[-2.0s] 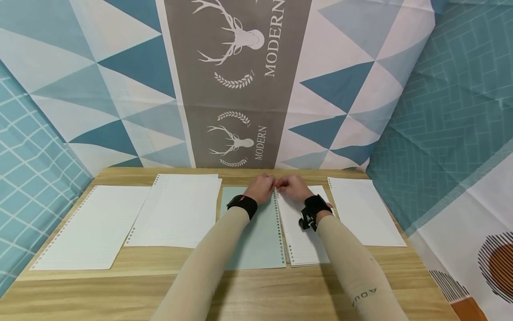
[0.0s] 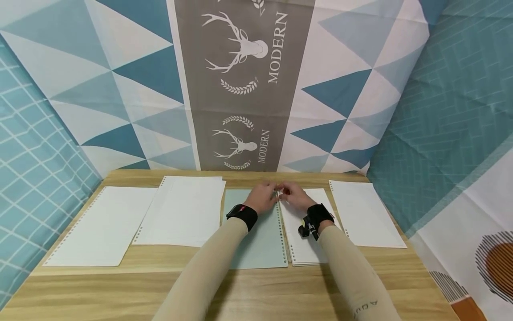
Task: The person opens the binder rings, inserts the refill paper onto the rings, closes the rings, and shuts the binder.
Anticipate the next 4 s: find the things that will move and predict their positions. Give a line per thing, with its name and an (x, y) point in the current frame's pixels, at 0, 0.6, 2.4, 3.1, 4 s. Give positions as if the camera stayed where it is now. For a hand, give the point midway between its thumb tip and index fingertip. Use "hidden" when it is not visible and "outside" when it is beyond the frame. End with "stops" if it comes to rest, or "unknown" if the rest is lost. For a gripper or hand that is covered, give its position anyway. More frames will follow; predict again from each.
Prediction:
left hand: (273, 194) (276, 210) (283, 253) (281, 249) (281, 245)
right hand: (274, 194) (279, 202) (387, 229) (388, 241) (400, 237)

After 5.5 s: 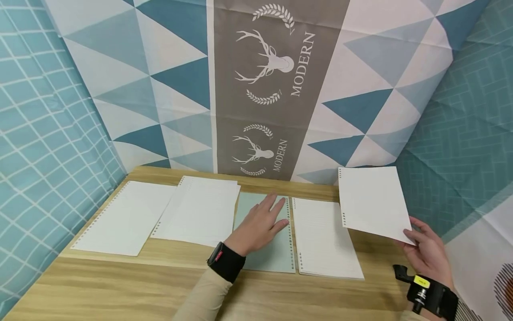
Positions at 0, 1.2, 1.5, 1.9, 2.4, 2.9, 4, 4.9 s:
white punched refill paper: (374, 202) (343, 191) (341, 191) (336, 193) (332, 197) (332, 218) (331, 232) (334, 214)
left hand: (283, 212) (274, 203) (275, 204) unknown
right hand: (406, 224) (367, 213) (366, 212) (364, 211) (358, 212) (356, 214) (363, 234) (364, 229)

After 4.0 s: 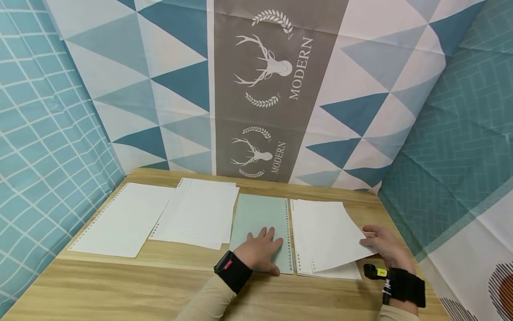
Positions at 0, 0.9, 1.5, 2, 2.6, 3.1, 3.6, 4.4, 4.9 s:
white punched refill paper: (329, 234) (332, 216) (326, 215) (325, 215) (325, 216) (325, 217) stops
left hand: (277, 260) (279, 250) (291, 252) (292, 254) (295, 262) (295, 266) stops

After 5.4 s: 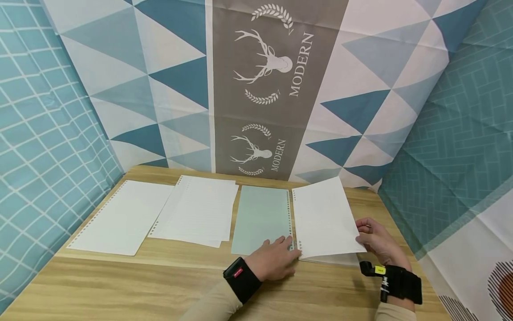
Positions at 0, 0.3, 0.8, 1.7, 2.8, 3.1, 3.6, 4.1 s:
right hand: (353, 234) (353, 235) (353, 233) (352, 233) (356, 238) (355, 233) (311, 227) (289, 229)

